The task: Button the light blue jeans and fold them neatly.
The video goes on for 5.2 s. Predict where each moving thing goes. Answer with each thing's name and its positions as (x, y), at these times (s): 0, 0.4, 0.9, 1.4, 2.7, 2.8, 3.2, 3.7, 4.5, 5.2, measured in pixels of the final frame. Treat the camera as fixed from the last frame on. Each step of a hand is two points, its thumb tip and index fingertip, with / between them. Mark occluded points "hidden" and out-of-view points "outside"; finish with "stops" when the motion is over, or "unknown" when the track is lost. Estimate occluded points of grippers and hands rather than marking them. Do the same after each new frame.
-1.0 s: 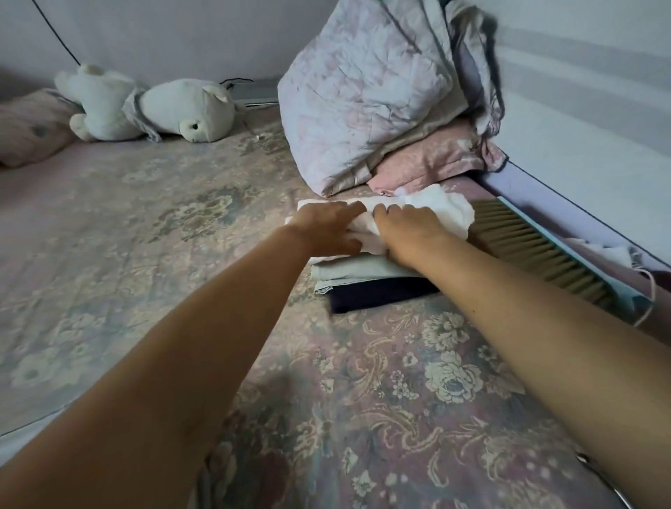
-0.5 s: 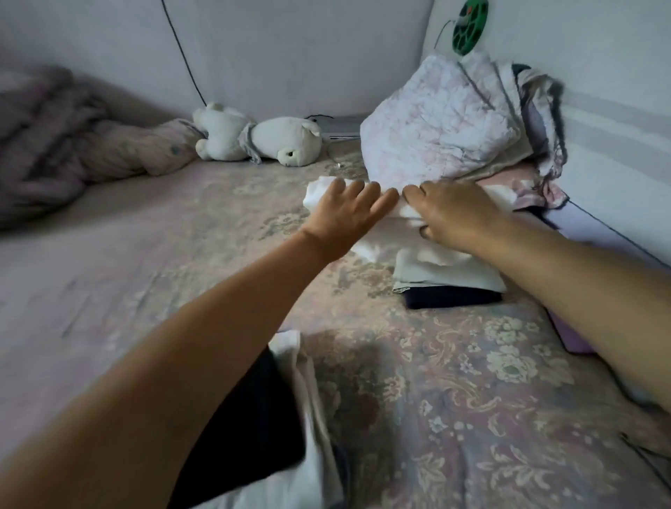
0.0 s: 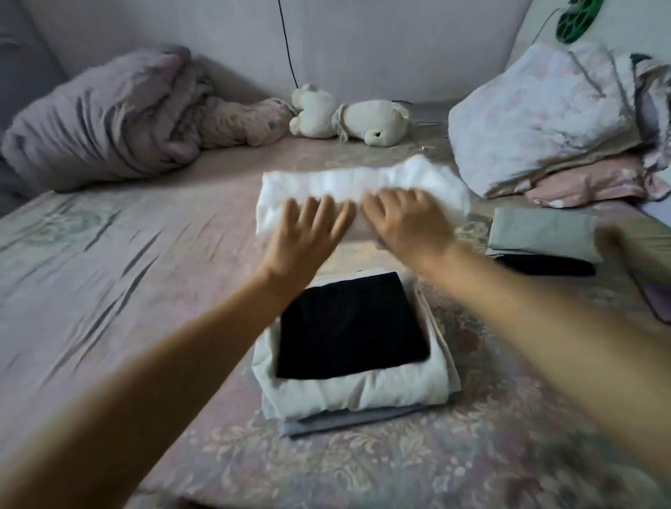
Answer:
folded white garment: (359, 197) (348, 318) (348, 327) (357, 317) (357, 317) (357, 317) (357, 317) (357, 317) (357, 317) (288, 375)
folded grey-green and navy garments: (543, 239) (543, 239) (543, 239) (543, 239) (544, 225) (545, 219) (430, 190) (343, 313) (348, 311) (350, 307)
stack of folded black, beige and light blue clothes: (354, 352) (354, 352) (354, 352) (354, 352) (354, 352) (354, 352) (354, 352) (354, 352) (354, 352) (370, 394)
left hand: (323, 241)/(342, 225) (340, 370)/(339, 330) (346, 339)/(341, 304) (491, 303)/(487, 273) (523, 299)/(501, 281) (510, 249)/(484, 262) (362, 171)/(385, 184) (303, 283)/(271, 275) (255, 313)/(287, 343) (281, 308)/(307, 331)
right hand: (378, 233)/(375, 228) (368, 364)/(365, 332) (351, 337)/(351, 297) (530, 302)/(524, 267) (562, 243)/(527, 216) (563, 239)/(529, 209) (411, 207)/(395, 200) (338, 315)/(346, 301) (413, 286)/(401, 315) (403, 307)/(402, 329)

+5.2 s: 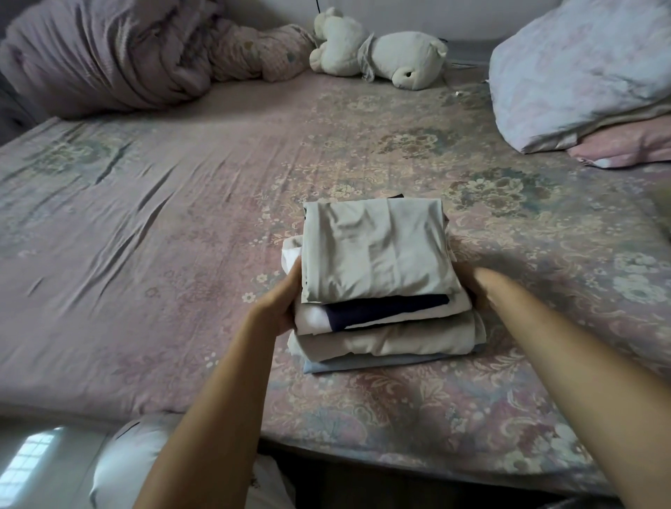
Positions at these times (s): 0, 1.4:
folded white garment: (312, 317) (549, 316)
folded grey-green and navy garments: (377, 255) (659, 257)
stack of folded black, beige and light blue clothes: (386, 342) (617, 379)
left hand: (308, 251)/(332, 276) (584, 256)/(589, 276)
right hand: (433, 259)/(429, 281) outside

